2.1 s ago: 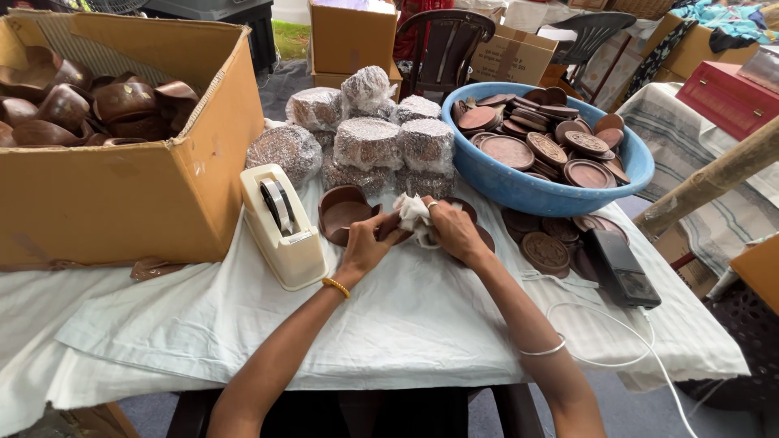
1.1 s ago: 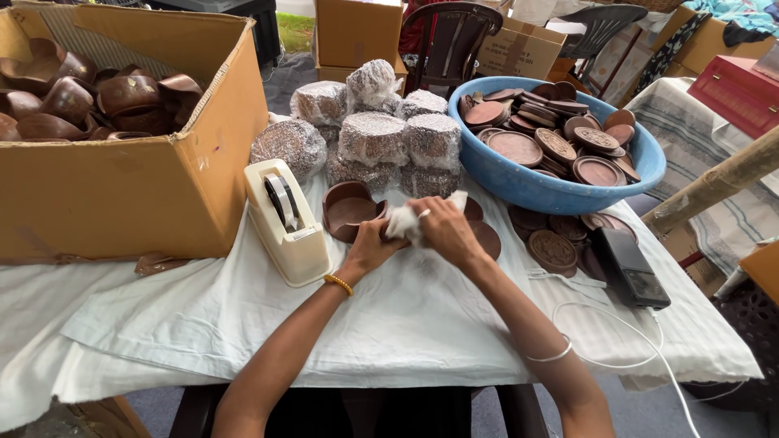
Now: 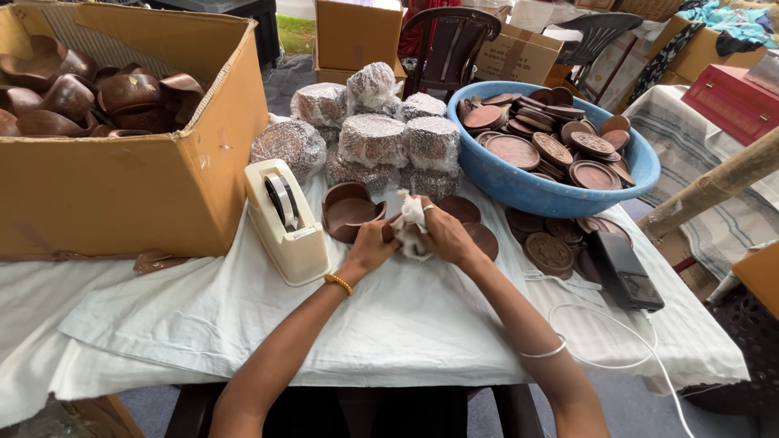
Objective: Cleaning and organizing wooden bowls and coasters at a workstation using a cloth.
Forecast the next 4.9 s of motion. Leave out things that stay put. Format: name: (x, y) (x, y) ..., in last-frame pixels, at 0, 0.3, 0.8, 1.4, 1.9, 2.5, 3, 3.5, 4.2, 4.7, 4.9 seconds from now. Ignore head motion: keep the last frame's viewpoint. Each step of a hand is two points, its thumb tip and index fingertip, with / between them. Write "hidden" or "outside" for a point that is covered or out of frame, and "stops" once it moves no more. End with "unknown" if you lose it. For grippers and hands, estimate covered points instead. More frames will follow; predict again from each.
white cleaning cloth: (411, 224) (425, 199) (397, 229) (394, 229) (396, 230) (386, 214) (391, 226) (391, 228) (408, 251) (392, 229) (422, 233)
round reddish-brown wooden coaster: (392, 226) (397, 227) (390, 221) (398, 213) (400, 212) (396, 212) (396, 214) (398, 216) stops
left hand: (399, 241)/(400, 228) (400, 220)/(398, 204) (381, 209)/(388, 198) (380, 208)/(392, 201) (388, 210)/(390, 199) (383, 211)/(385, 198) (383, 211)/(382, 195) (389, 219)/(387, 195) stops
right hand: (414, 227)/(415, 200) (428, 208)/(434, 186) (408, 240)/(393, 209) (398, 227)/(395, 213) (402, 228)/(401, 213) (396, 243)/(391, 209) (400, 234)/(393, 226) (400, 240)/(391, 219) (409, 252)/(398, 233) (399, 244)/(391, 221) (420, 239)/(412, 225)

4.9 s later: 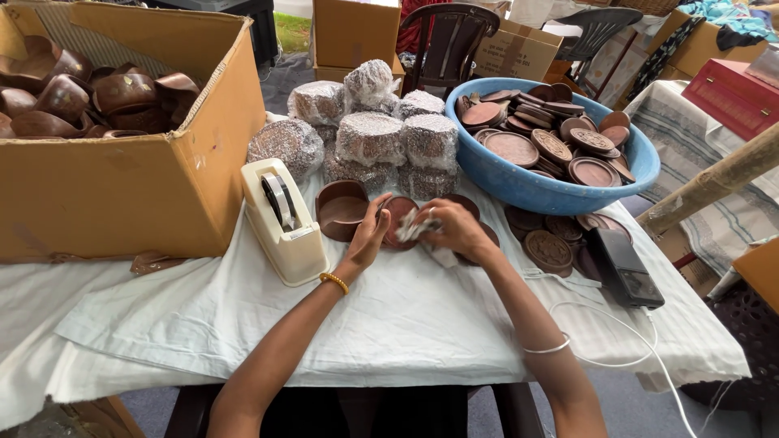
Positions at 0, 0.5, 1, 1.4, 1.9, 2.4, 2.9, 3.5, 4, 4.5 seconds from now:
white cleaning cloth: (422, 232) (407, 251) (403, 214) (400, 231) (415, 221) (395, 208) (434, 198) (401, 196) (393, 217) (398, 217)
round reddish-brown wooden coaster: (399, 221) (406, 217) (398, 232) (397, 209) (399, 217) (401, 225) (402, 207) (391, 228) (383, 233) (385, 236)
left hand: (385, 213)/(390, 197) (391, 213)/(394, 201) (393, 213)/(402, 216) (384, 209)/(391, 196) (401, 227)/(397, 203) (404, 227)/(401, 225) (388, 209)/(388, 199) (357, 201)/(398, 193) (361, 205)/(399, 196) (366, 208)/(395, 201)
right hand: (420, 238)/(412, 224) (410, 257)/(400, 244) (414, 223)/(407, 210) (414, 235)/(404, 225) (421, 222)/(419, 209) (406, 220)/(398, 201) (425, 204)/(426, 204) (404, 223)/(396, 207) (396, 228)/(387, 203) (400, 226)/(391, 210)

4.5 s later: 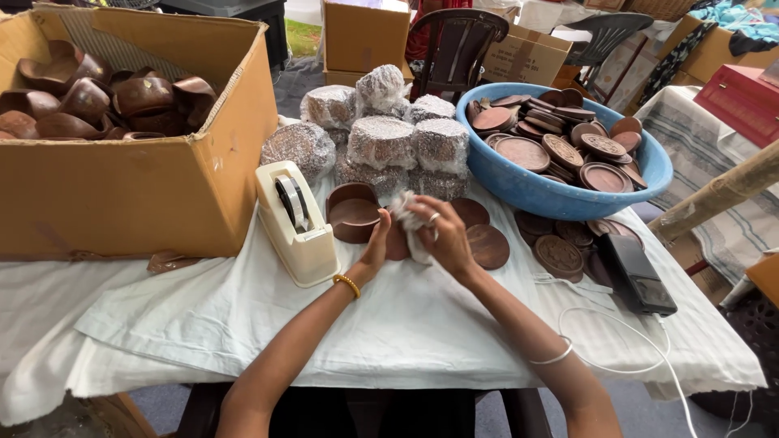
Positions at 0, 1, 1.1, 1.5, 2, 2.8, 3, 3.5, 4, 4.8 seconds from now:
white cleaning cloth: (410, 219) (404, 241) (414, 224) (424, 216) (428, 206) (421, 206) (432, 211) (431, 208) (407, 222) (413, 216)
round reddish-brown wooden coaster: (397, 237) (402, 219) (397, 235) (403, 226) (405, 224) (405, 227) (410, 225) (410, 226) (406, 229) (400, 234)
left hand: (379, 209)/(408, 203) (381, 211)/(413, 197) (400, 222)/(414, 197) (407, 241)/(411, 222) (412, 241)/(413, 208) (412, 238)/(408, 228) (413, 242)/(420, 207) (413, 242)/(421, 206) (410, 243)/(406, 234) (412, 237)/(404, 229)
right hand: (412, 228)/(404, 211) (407, 241)/(401, 223) (416, 230)/(414, 211) (427, 218)/(425, 200) (434, 214)/(430, 196) (421, 219)/(418, 201) (436, 217)/(436, 201) (436, 216)/(434, 201) (416, 234)/(401, 218) (422, 228)/(410, 207)

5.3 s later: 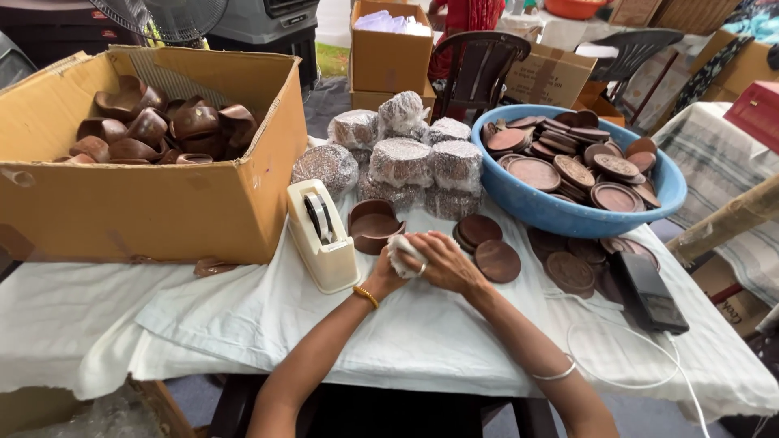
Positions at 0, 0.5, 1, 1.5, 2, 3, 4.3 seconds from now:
white cleaning cloth: (404, 254) (410, 253) (428, 235) (421, 238) (419, 245) (441, 242) (427, 239)
left hand: (418, 267)/(415, 252) (409, 265)/(408, 258) (415, 253)/(413, 241) (409, 255)/(410, 243) (408, 255)/(410, 248) (418, 256)/(414, 243) (412, 250)/(413, 240)
right hand: (417, 260)/(396, 250) (422, 264)/(404, 245) (440, 249)/(422, 225) (431, 250)/(423, 226) (430, 253)/(416, 232) (447, 248)/(442, 221) (431, 251)/(427, 224)

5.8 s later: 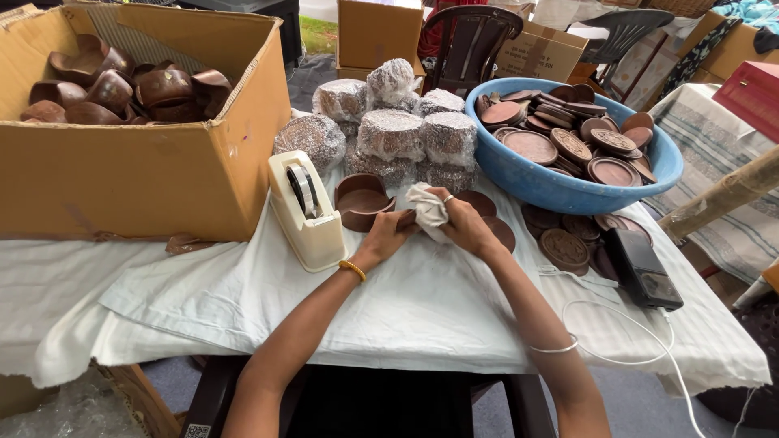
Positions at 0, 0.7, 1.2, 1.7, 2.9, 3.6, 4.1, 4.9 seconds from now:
white cleaning cloth: (427, 208) (418, 207) (404, 222) (441, 213) (403, 217) (399, 220) (435, 217) (449, 214)
right hand: (431, 222)/(425, 193) (425, 222)/(420, 194) (415, 232)/(404, 197) (440, 213)/(438, 196) (412, 225)/(397, 204) (415, 224)/(400, 205) (437, 218)/(432, 198) (458, 218)/(448, 196)

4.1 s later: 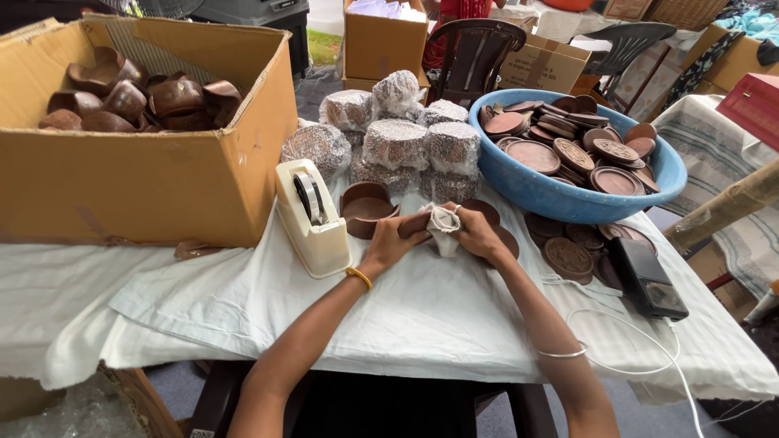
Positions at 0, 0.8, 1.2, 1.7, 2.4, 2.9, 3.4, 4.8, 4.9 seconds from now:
white cleaning cloth: (443, 226) (457, 224) (478, 205) (477, 205) (498, 228) (493, 221) (495, 227) (453, 215) (445, 219)
round reddish-brown wooden coaster: (414, 224) (428, 223) (386, 200) (373, 209) (383, 216) stops
round dark brown wooden coaster: (502, 245) (502, 245) (502, 245) (502, 245) (502, 245) (502, 245) (502, 245) (434, 233) (435, 234)
left hand: (425, 233)/(423, 214) (420, 226)/(423, 213) (391, 205)/(391, 195) (384, 220)/(386, 209) (483, 283)/(467, 244) outside/(467, 382) outside/(473, 390) (434, 234)/(437, 211) (428, 237)/(432, 212)
right hand: (445, 227)/(440, 208) (466, 227)/(456, 206) (493, 217)/(487, 194) (493, 214)/(487, 192) (489, 225)/(518, 213) (482, 245)/(512, 219) (483, 249)/(510, 224) (448, 222)/(475, 189) (436, 226)/(463, 188)

